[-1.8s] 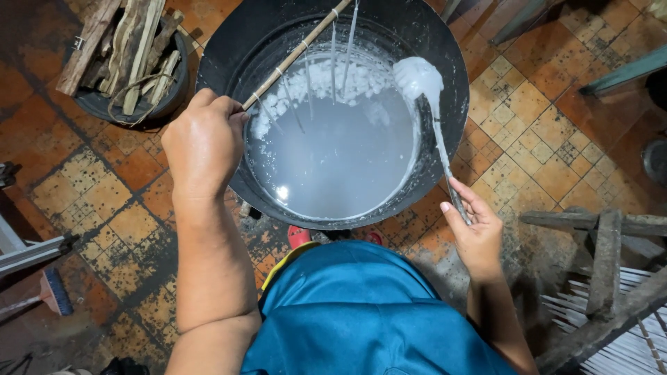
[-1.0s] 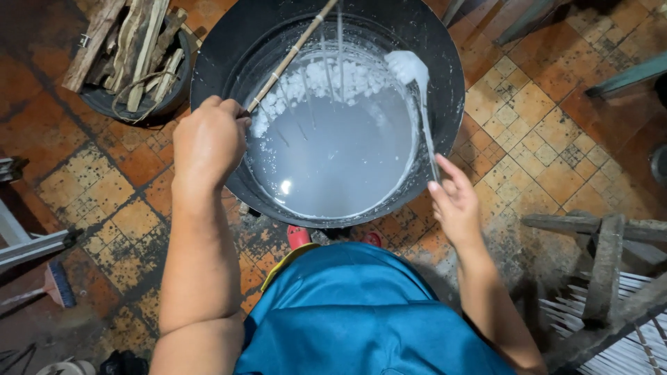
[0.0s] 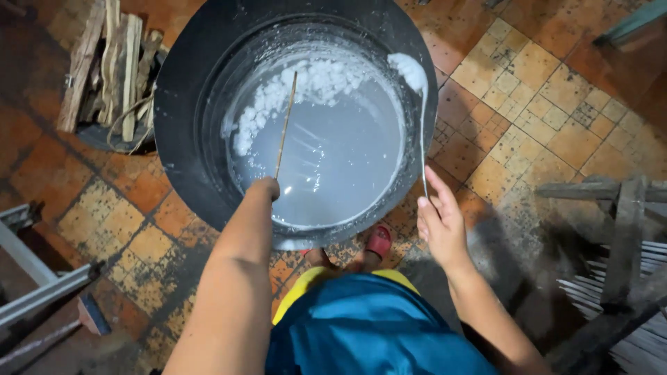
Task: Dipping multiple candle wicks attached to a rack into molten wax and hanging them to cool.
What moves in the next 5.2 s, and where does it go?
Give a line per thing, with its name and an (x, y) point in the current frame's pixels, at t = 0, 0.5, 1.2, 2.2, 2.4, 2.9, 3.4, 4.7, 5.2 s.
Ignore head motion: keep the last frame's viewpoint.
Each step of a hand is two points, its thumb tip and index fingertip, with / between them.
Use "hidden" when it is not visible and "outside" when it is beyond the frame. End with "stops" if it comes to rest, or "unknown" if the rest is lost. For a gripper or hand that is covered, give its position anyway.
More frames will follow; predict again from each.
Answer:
wooden stick with candle wicks: (283, 141) (281, 132) (202, 13) (228, 82) (217, 88) (210, 86) (222, 83) (237, 80) (240, 78)
wax-coated ladle: (423, 115) (434, 119) (431, 110) outside outside outside outside outside outside
left hand: (273, 195)/(272, 190) (261, 185)/(263, 184) (87, 76)/(105, 65) (97, 124)/(94, 97) (271, 89)/(263, 79) (307, 94)/(310, 84) (269, 92)/(272, 81) (173, 94)/(173, 86) (137, 85)/(138, 78)
right hand: (424, 202)/(430, 170) (429, 206)/(438, 174) (426, 192)/(436, 153) (434, 16)/(408, 82) (424, 37)/(392, 96) (395, 52)/(365, 103) (404, 51)/(374, 101) (422, 46)/(392, 100) (425, 41)/(395, 95)

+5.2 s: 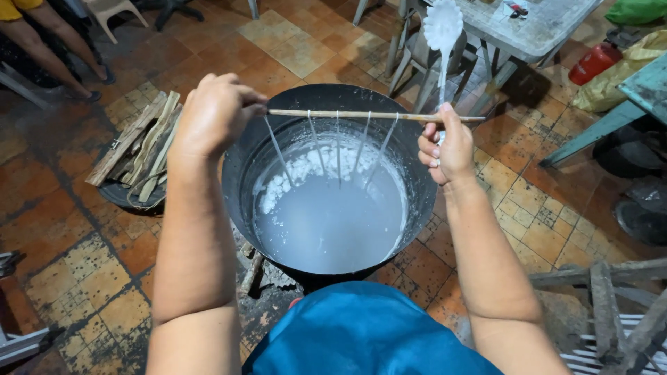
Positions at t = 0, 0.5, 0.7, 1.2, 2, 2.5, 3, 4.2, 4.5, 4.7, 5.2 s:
wooden stick with candle wicks: (333, 114) (336, 129) (333, 143) (321, 178) (312, 188) (311, 155) (282, 90) (278, 156) (273, 154) (273, 158) (265, 155)
wax-coated ladle: (444, 71) (437, 88) (425, 100) (471, 153) (491, 193) (485, 183) (423, 187) (378, 232) (382, 220) (376, 220) (342, 185)
left hand: (264, 112)/(266, 108) (291, 134)/(289, 119) (313, 152)/(312, 146) (305, 191)/(303, 190) (294, 209)/(294, 214) (281, 175)/(283, 177) (267, 101)/(259, 95) (260, 166)/(257, 164) (255, 165)/(252, 163) (255, 170)/(252, 169) (246, 166)/(244, 163)
right hand: (446, 103)/(427, 133) (444, 113)/(430, 139) (433, 123)/(421, 147) (478, 180)/(479, 170) (494, 235)/(500, 223) (485, 227)/(493, 214) (440, 236)/(435, 219) (399, 239)/(404, 241) (399, 221)/(403, 224) (386, 218)/(390, 221) (367, 198)/(359, 196)

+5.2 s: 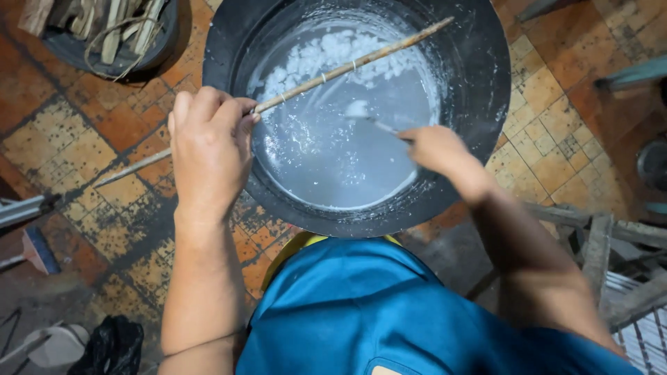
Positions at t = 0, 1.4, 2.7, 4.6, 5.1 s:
wooden stick with candle wicks: (283, 98) (347, 112) outside hidden outside
wax-coated ladle: (379, 124) (447, 197) (448, 181) (436, 189) (448, 182)
left hand: (255, 115)/(250, 111) (328, 113)/(328, 110) (333, 0)/outside unknown
right hand: (410, 151)/(398, 141) (451, 257)/(459, 237) (457, 246)/(461, 221) (442, 253)/(448, 226) (461, 244)/(465, 222)

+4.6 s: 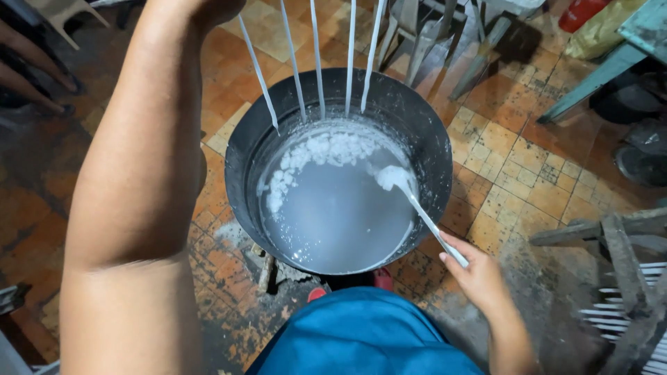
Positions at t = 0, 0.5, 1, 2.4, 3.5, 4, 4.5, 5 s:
wooden stick with candle wicks: hidden (316, 77) (332, 179) (313, 134) (309, 153) (295, 153) (295, 127) (305, 117)
wax-coated ladle: (417, 206) (425, 199) (432, 202) (416, 200) (394, 206) (332, 209) (401, 203) (410, 232)
right hand: (444, 256)/(441, 234) (457, 245)/(453, 226) (462, 244)/(460, 228) (452, 240)/(446, 222) (403, 204)/(406, 207) (360, 216)/(352, 215) (432, 257)/(426, 236) (418, 296)/(420, 273)

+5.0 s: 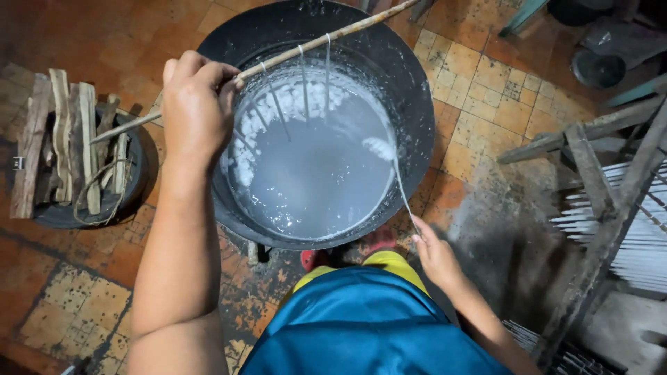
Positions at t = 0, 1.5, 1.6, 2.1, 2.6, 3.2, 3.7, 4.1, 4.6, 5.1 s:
wooden stick with candle wicks: (263, 67) (318, 145) (317, 144) (311, 117) outside outside (256, 9) (315, 104) (318, 166) (323, 153)
wax-coated ladle: (398, 177) (429, 180) (424, 186) (429, 176) (470, 90) outside outside (446, 94) (545, 123) (518, 135)
left hand: (235, 77)/(235, 74) (306, 147)/(306, 150) (304, 147)/(305, 150) (294, 120)/(295, 123) outside outside (218, 13)/(197, 11) (285, 103)/(266, 107) (305, 169)/(304, 168) (313, 154)/(316, 156)
right hand: (416, 239)/(414, 216) (418, 243)/(414, 230) (411, 246)/(407, 234) (410, 241)/(408, 225) (447, 175)/(454, 139) outside outside (469, 66)/(445, 50) (532, 169)/(549, 154) (495, 189)/(515, 177)

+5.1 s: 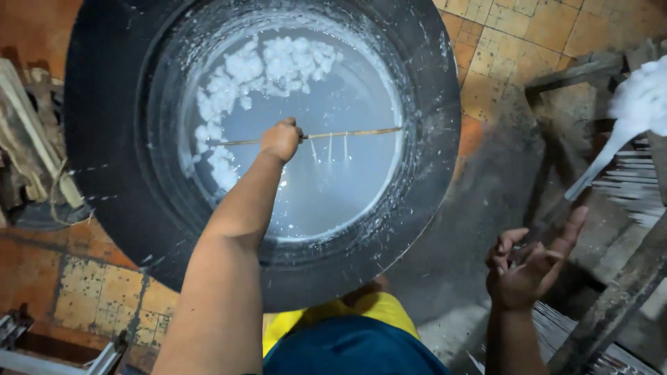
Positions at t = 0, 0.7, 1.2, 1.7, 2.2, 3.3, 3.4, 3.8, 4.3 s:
wooden stick with candle wicks: (311, 136) (306, 131) (229, 27) (120, 5) (177, 180) (197, 339) (200, 339) (208, 336) (223, 312)
wax-coated ladle: (602, 158) (625, 160) (547, 161) (413, 189) (390, 217) (378, 243) stops
left hand: (298, 140)/(302, 140) (289, 137)/(291, 135) (184, 33)/(177, 37) (116, 53)/(92, 24) (156, 204)/(148, 196) (175, 367)/(168, 367) (178, 366)/(168, 369) (187, 360)/(175, 365) (199, 337)/(188, 338)
right hand: (558, 259)/(582, 211) (564, 270)/(591, 218) (502, 269)/(531, 223) (460, 255)/(451, 213) (447, 246)/(429, 225) (434, 283)/(419, 258) (437, 283)/(421, 260) stops

